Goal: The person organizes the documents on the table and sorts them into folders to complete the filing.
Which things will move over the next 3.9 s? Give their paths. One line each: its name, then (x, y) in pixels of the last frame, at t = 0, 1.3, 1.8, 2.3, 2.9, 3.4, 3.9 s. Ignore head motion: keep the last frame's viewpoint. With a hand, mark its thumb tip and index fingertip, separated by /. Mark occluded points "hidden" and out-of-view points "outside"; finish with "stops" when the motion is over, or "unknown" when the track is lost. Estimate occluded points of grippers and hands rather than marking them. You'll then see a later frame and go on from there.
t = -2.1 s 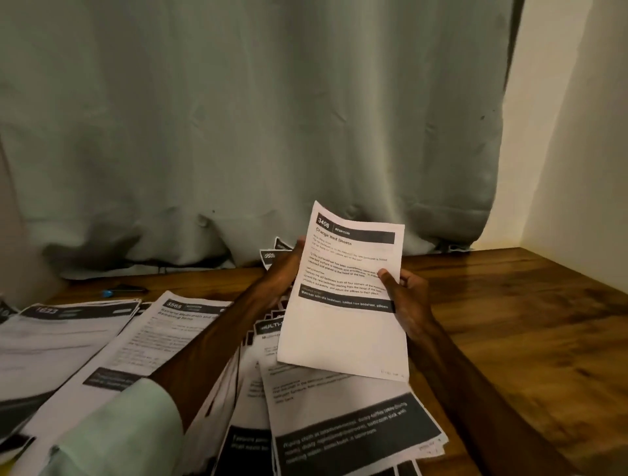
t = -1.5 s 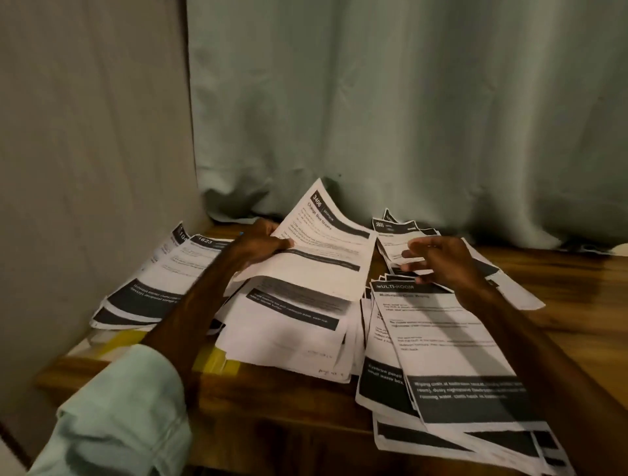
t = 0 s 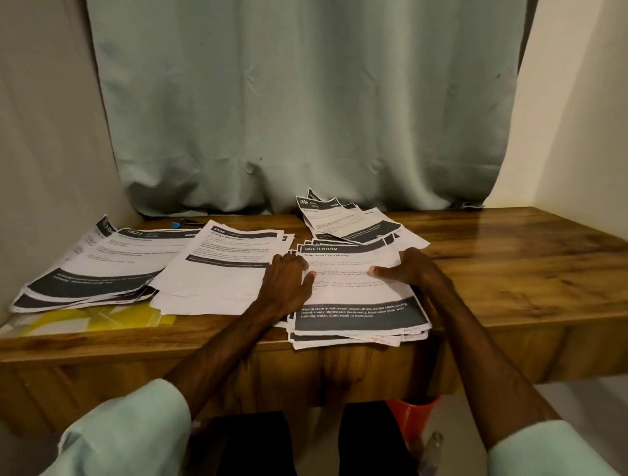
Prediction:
Multi-room cloth wiping sheet: (353, 287) (348, 289) (356, 264) (350, 277) (352, 281) (334, 277) (333, 257)
left hand: (314, 272)/(306, 267) (313, 274)/(306, 270) (313, 247)/(294, 235) (305, 247)/(296, 237) (312, 248)/(305, 242) (297, 232)/(293, 227) (297, 231)/(299, 226)
right hand: (368, 269)/(393, 261) (374, 265)/(377, 265) (386, 259)/(385, 252) (381, 261)/(374, 255) (376, 248)/(371, 243) (338, 233)/(345, 223) (349, 225)/(350, 221)

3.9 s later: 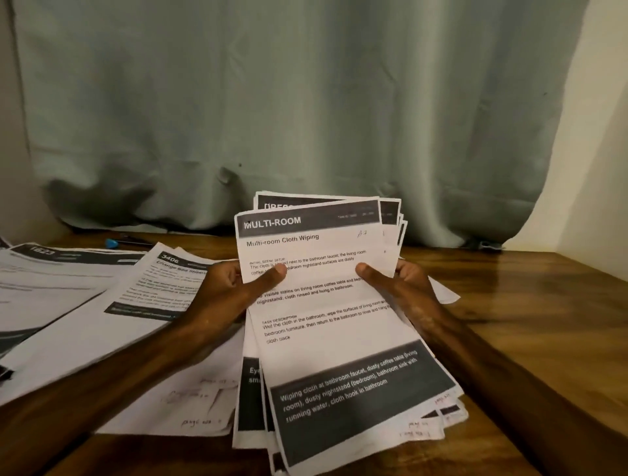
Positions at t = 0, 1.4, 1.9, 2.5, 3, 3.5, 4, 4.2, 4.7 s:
Multi-room cloth wiping sheet: (332, 316) (415, 211) (428, 260) (430, 262) (376, 306) (361, 322) (322, 303) (327, 314) (319, 312)
Dressing Table lipstick cleaning sheet: hidden hidden hidden hidden hidden hidden (431, 321) (438, 332) (424, 336)
left hand: (279, 274)/(283, 266) (374, 166)/(370, 159) (402, 125)/(388, 144) (405, 198)/(402, 182) (326, 267)/(324, 263) (298, 290)/(304, 287) (273, 275)/(280, 266) (279, 282)/(284, 269) (274, 281)/(277, 267)
right hand: (359, 270)/(357, 261) (476, 193)/(486, 172) (483, 179)/(496, 177) (476, 245)/(476, 227) (406, 287)/(395, 274) (402, 265)/(387, 267) (423, 258)/(407, 259) (416, 264)/(405, 259) (413, 284)/(407, 273)

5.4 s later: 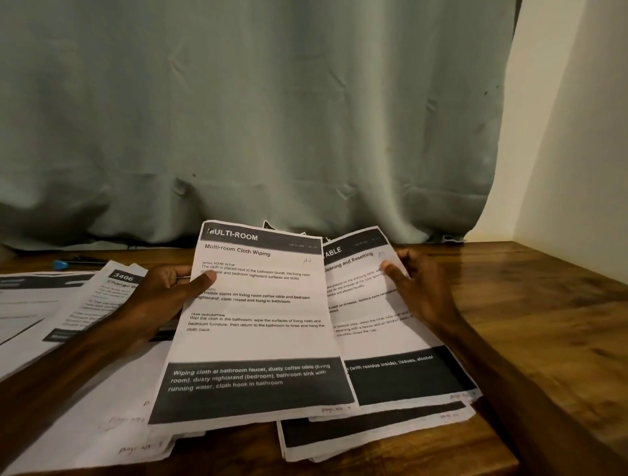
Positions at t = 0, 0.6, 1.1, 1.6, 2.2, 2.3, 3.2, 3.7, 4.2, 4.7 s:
Multi-room cloth wiping sheet: (257, 316) (255, 322) (230, 319) (199, 367) (146, 366) (146, 366) (139, 368) (134, 375) (140, 378) (156, 392)
Dressing Table lipstick cleaning sheet: (383, 319) (381, 305) (383, 267) (297, 334) (243, 302) (247, 305) (250, 304) (247, 309) (232, 321) (276, 441)
Dressing Table eyebrow pencil sheet: hidden (377, 392) (377, 392) (377, 392) (371, 366) (369, 368) (369, 320) (421, 246) (340, 279) (283, 324)
left hand: (213, 276)/(222, 274) (210, 284)/(214, 283) (191, 282)/(208, 280) (255, 290)/(255, 286) (205, 273)/(207, 258) (206, 277)/(210, 261) (208, 273)/(211, 262) (208, 269)/(214, 264) (215, 269)/(223, 272) (240, 277)/(244, 278)
right hand: (383, 261)/(386, 257) (412, 251)/(414, 251) (446, 253)/(449, 253) (341, 268)/(354, 247) (363, 307)/(383, 308) (359, 310)/(383, 307) (378, 274)/(383, 263) (452, 264)/(458, 265) (387, 257)/(386, 250) (334, 270)/(332, 279)

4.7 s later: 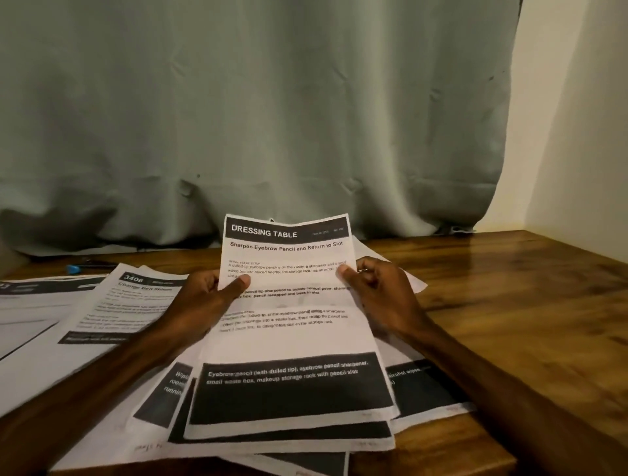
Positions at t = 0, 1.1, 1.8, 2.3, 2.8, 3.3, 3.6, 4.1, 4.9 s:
Multi-room cloth wiping sheet: (169, 391) (124, 391) (124, 386) (128, 390) (273, 429) stops
Dressing Table lipstick cleaning sheet: (289, 437) (279, 414) (264, 404) (274, 413) hidden hidden hidden hidden (335, 355)
Dressing Table eyebrow pencil sheet: (290, 319) (267, 307) (253, 302) (258, 310) hidden hidden hidden hidden hidden
Dressing Table bottle label sheet: (412, 378) (388, 298) (376, 282) (369, 272) (249, 316) (243, 310) (232, 304) (226, 304) (239, 301)
left hand: (248, 275)/(252, 275) (223, 271)/(229, 268) (214, 266)/(217, 269) (222, 268)/(228, 272) (207, 245)/(232, 256) (217, 273)/(225, 274) (209, 275)/(220, 269) (206, 274)/(216, 267) (210, 264)/(216, 270)
right hand: (342, 265)/(340, 274) (423, 242)/(416, 255) unknown

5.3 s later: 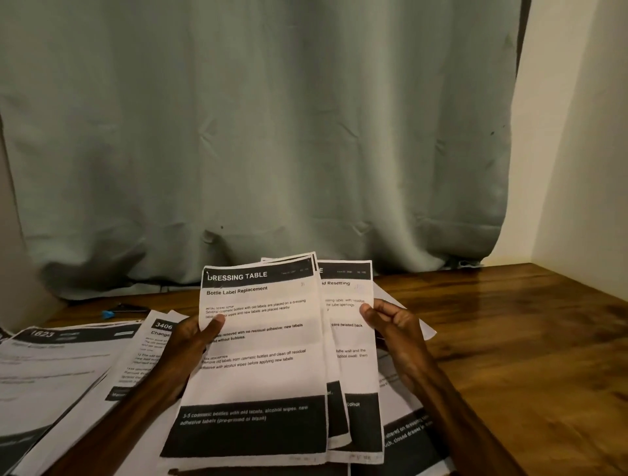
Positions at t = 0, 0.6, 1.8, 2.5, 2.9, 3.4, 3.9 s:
Dressing Table lipstick cleaning sheet: (353, 353) (342, 408) hidden hidden hidden hidden hidden
Dressing Table jewelry sheet: (407, 412) (407, 412) (413, 321) (362, 310) (331, 352) hidden hidden
Dressing Table compact powder sheet: hidden hidden outside outside outside outside (396, 438)
left hand: (221, 317)/(226, 318) (227, 315)/(232, 313) (226, 316)/(232, 312) (222, 307)/(231, 303) (216, 309)/(220, 304) (215, 308)/(219, 302) (222, 310)/(226, 307)
right hand: (363, 309)/(358, 302) (340, 320)/(332, 320) (455, 299)/(453, 302) (398, 304)/(390, 306) (326, 337)/(318, 339) (308, 353)/(305, 356) (393, 351)/(407, 349)

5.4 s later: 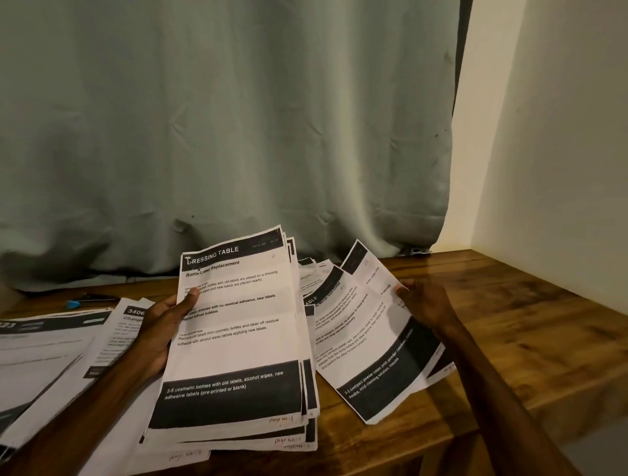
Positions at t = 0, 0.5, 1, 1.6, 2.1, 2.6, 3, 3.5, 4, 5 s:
Dressing Table bottle label sheet: (231, 334) (231, 338) (238, 325) (232, 312) (228, 315) (217, 308) (215, 307) (222, 314) (226, 322) (238, 335)
Dressing Table serum transfer sheet: (378, 275) (373, 250) (362, 227) (297, 281) (287, 270) hidden hidden hidden hidden hidden
Dressing Table compact powder sheet: (365, 343) (372, 349) (372, 349) (372, 349) (372, 349) (361, 355) (359, 328) (317, 265) (295, 318) (303, 333)
left hand: (198, 294)/(202, 291) (199, 295)/(204, 291) (194, 288)/(204, 277) (190, 284)/(198, 280) (188, 284)/(195, 275) (181, 281)/(187, 278) (181, 284)/(189, 282) (189, 283)/(197, 280) (192, 289)/(196, 286) (201, 295)/(204, 297)
right hand: (396, 287)/(391, 290) (404, 252)/(405, 252) (410, 223)/(411, 217) (300, 283)/(294, 272) (278, 295)/(271, 294) (355, 346)/(387, 320) (382, 298)/(390, 293) (346, 259)/(342, 256) (288, 302)/(292, 294) (294, 311)/(296, 314)

